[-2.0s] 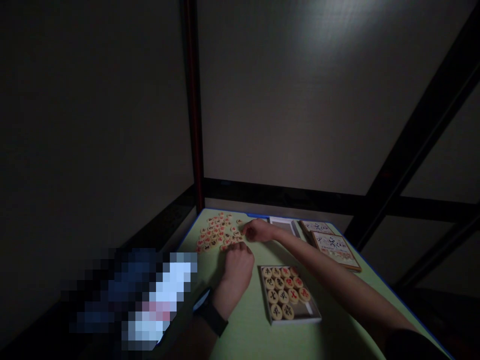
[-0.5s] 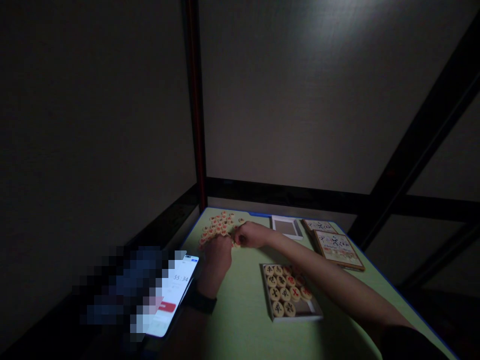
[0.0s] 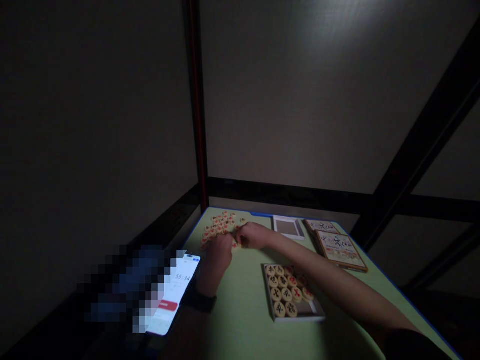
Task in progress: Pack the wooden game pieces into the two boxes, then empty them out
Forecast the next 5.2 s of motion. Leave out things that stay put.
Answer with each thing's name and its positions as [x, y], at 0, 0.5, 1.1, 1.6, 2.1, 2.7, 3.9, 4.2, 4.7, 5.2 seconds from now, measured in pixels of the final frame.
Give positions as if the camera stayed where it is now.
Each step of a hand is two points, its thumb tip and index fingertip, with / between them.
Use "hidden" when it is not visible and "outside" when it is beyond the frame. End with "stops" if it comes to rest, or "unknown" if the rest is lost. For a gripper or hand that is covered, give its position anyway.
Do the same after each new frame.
round wooden chess piece: hidden hidden hidden hidden hidden hidden [266, 249] [280, 249] [289, 254] [303, 278]
round wooden chess piece: hidden hidden hidden hidden hidden hidden [290, 252] [293, 244] [291, 250] [304, 274]
left hand: [224, 244]/[229, 245] [224, 246]/[227, 247] [230, 249]/[230, 245] [231, 249]/[231, 245] [224, 248]/[227, 248] [228, 252]/[230, 247] [267, 252]/[270, 251] [285, 257]/[281, 250] [292, 252]/[283, 247] [284, 251]/[283, 242]
right hand: [244, 243]/[240, 246] [244, 243]/[239, 246] [245, 245]/[239, 248] [244, 246]/[239, 249] [235, 256]/[229, 249] [245, 247]/[240, 251] [287, 262]/[285, 254] [289, 252]/[286, 242] [290, 256]/[285, 251] [303, 282]/[296, 274]

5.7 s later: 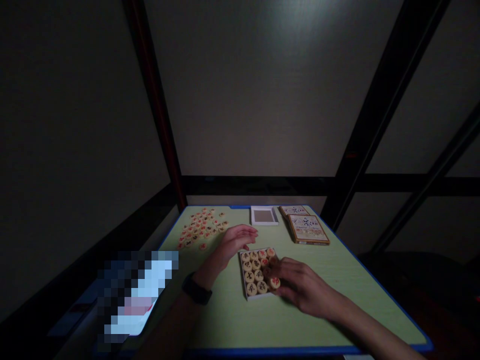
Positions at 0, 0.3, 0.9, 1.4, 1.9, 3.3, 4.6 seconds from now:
left hand: [255, 240]/[257, 233] [255, 238]/[256, 235] [257, 238]/[257, 235] [258, 238]/[257, 236] [257, 239]/[258, 237] [267, 232]/[263, 238] [206, 238]/[205, 234]
right hand: [274, 291]/[264, 281] [277, 286]/[273, 280] [279, 296]/[272, 286] [279, 292]/[270, 278] [281, 297]/[266, 279] [262, 245]/[262, 232] [269, 241]/[263, 236]

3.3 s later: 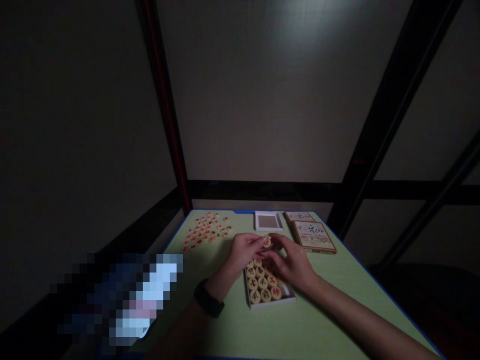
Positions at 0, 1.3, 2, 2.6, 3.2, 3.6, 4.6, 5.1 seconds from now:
round wooden chess piece: [267, 241] [273, 244] [272, 245] [266, 257] [283, 274] [288, 288] [288, 292] [288, 292]
round wooden chess piece: hidden hidden [240, 236] [260, 258] [282, 279] [286, 293] hidden hidden
left hand: [272, 238]/[267, 244] [210, 242]/[209, 238] [239, 238]/[244, 235] [262, 266]/[264, 234] [259, 266]/[263, 240] [260, 264]/[263, 248] [250, 261]/[249, 265] [244, 257]/[251, 258]
right hand: [266, 252]/[266, 238] [273, 248]/[268, 243] [272, 249]/[268, 243] [265, 265]/[262, 255] [282, 283]/[278, 273] [287, 299]/[278, 283] [287, 285]/[280, 270] [299, 247]/[307, 227]

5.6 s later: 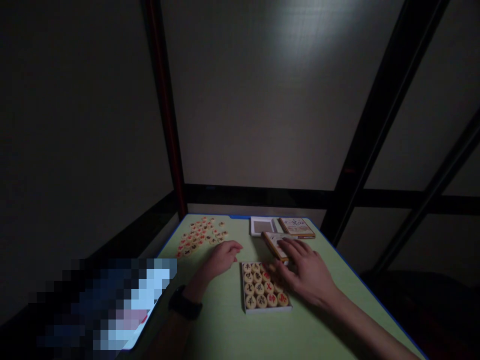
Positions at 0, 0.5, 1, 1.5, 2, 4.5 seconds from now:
printed Chinese chess box lid: [283, 248] [261, 267] [263, 287] [265, 286] [265, 289] [306, 253]
empty white box tray: [263, 226] [263, 226] [263, 226] [263, 226] [263, 226] [256, 266]
left hand: [235, 249]/[243, 250] [245, 251]/[247, 263] [248, 259]/[252, 265] [266, 281]/[264, 261] [241, 276]/[244, 266] [265, 309]/[267, 272]
right hand: [278, 260]/[278, 243] [258, 280]/[259, 263] [276, 303]/[265, 291] [269, 292]/[265, 266] [279, 267]/[277, 263] [283, 225]/[289, 215]

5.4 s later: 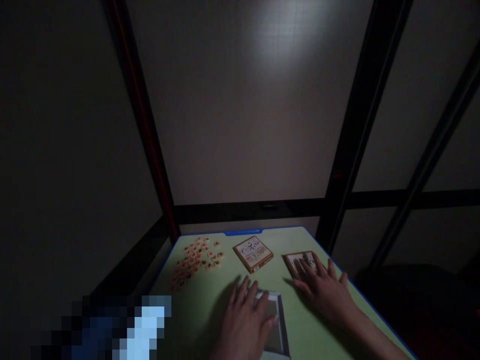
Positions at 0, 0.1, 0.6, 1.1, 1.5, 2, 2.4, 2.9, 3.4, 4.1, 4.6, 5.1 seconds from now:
printed Chinese chess box lid: [305, 267] [305, 266] [293, 245] stops
empty white box tray: [269, 324] [262, 324] [262, 324] [262, 324] [262, 324] [262, 324] [260, 324] [266, 291] [262, 282] [262, 282] [260, 284] [259, 287]
left hand: [271, 318]/[267, 293] [267, 297]/[262, 280] [228, 249]/[227, 239] [217, 255]/[219, 248] [211, 244]/[210, 239] [218, 250]/[219, 243] [257, 299]/[255, 292] [252, 272]/[248, 263] [210, 260]/[199, 252] [223, 261]/[222, 257] [243, 277]/[241, 285] [242, 276]/[242, 284]
right hand: [293, 279]/[297, 260] [297, 280]/[300, 263] [267, 258]/[264, 245] [264, 274]/[258, 265] [264, 276]/[257, 265] [273, 256]/[270, 245] [277, 254]/[275, 249] [273, 270]/[274, 274] [271, 263]/[275, 268] [273, 256]/[279, 263] [219, 251]/[215, 254] [209, 259]/[210, 255]

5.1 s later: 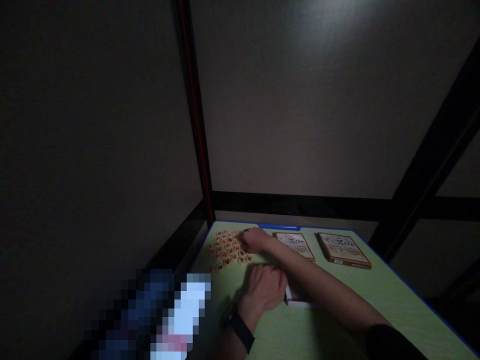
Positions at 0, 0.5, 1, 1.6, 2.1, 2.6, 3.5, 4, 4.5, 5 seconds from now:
empty white box tray: [300, 288] [300, 288] [302, 283] [306, 275] [303, 285] stops
round wooden chess piece: hidden hidden hidden hidden [271, 245] [280, 256] [281, 259] [282, 260] [283, 261] hidden
left hand: [282, 272]/[279, 281] [283, 271]/[279, 281] [282, 278]/[283, 275] [287, 279]/[294, 269] [267, 242]/[271, 253] [282, 255]/[279, 252] unknown
right hand: [244, 247]/[244, 244] [248, 240]/[246, 237] [228, 244]/[222, 242] [221, 249]/[220, 241] [271, 249]/[266, 244] [295, 256]/[286, 252] [294, 262]/[287, 256] [289, 262]/[284, 258] [290, 264]/[283, 259] [286, 267]/[280, 263]

